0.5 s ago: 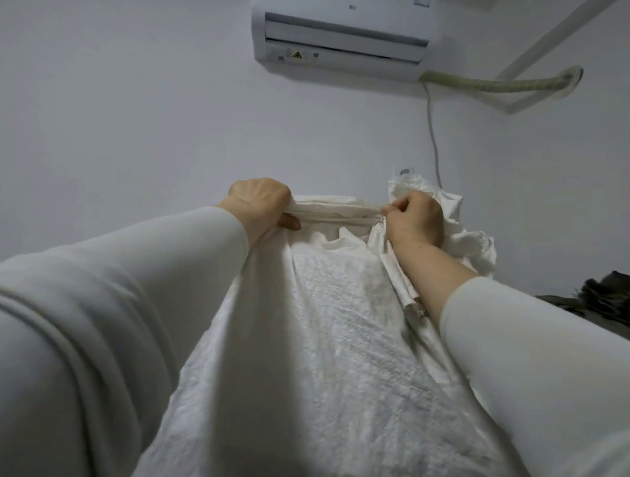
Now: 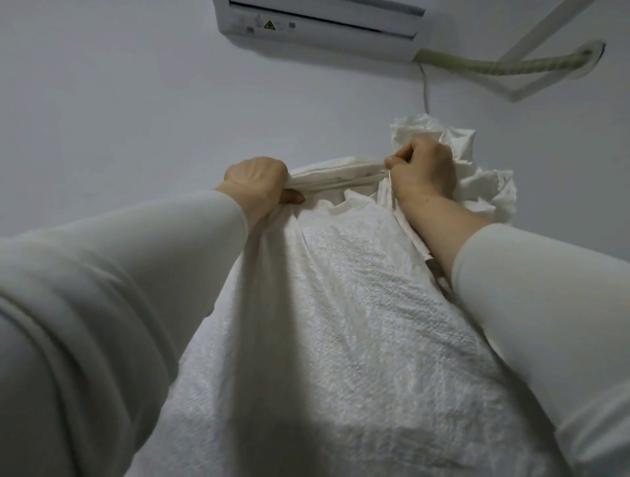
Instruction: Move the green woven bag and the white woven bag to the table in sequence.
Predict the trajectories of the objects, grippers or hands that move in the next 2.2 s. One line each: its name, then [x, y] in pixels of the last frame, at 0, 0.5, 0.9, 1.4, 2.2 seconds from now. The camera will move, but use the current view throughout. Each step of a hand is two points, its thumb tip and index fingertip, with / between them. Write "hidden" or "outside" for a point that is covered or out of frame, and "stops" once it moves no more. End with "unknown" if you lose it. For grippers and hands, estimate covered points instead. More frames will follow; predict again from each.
white woven bag: [349, 329] [339, 389] [343, 413] [345, 421] [358, 424]
left hand: [307, 195]/[275, 187] [313, 317]/[291, 298] [325, 365]/[315, 311] [327, 427]/[310, 356] [346, 413]/[334, 357]
right hand: [392, 155]/[392, 160] [368, 278]/[370, 281] [350, 301]/[359, 301] [347, 400]/[367, 344] [355, 380]/[356, 350]

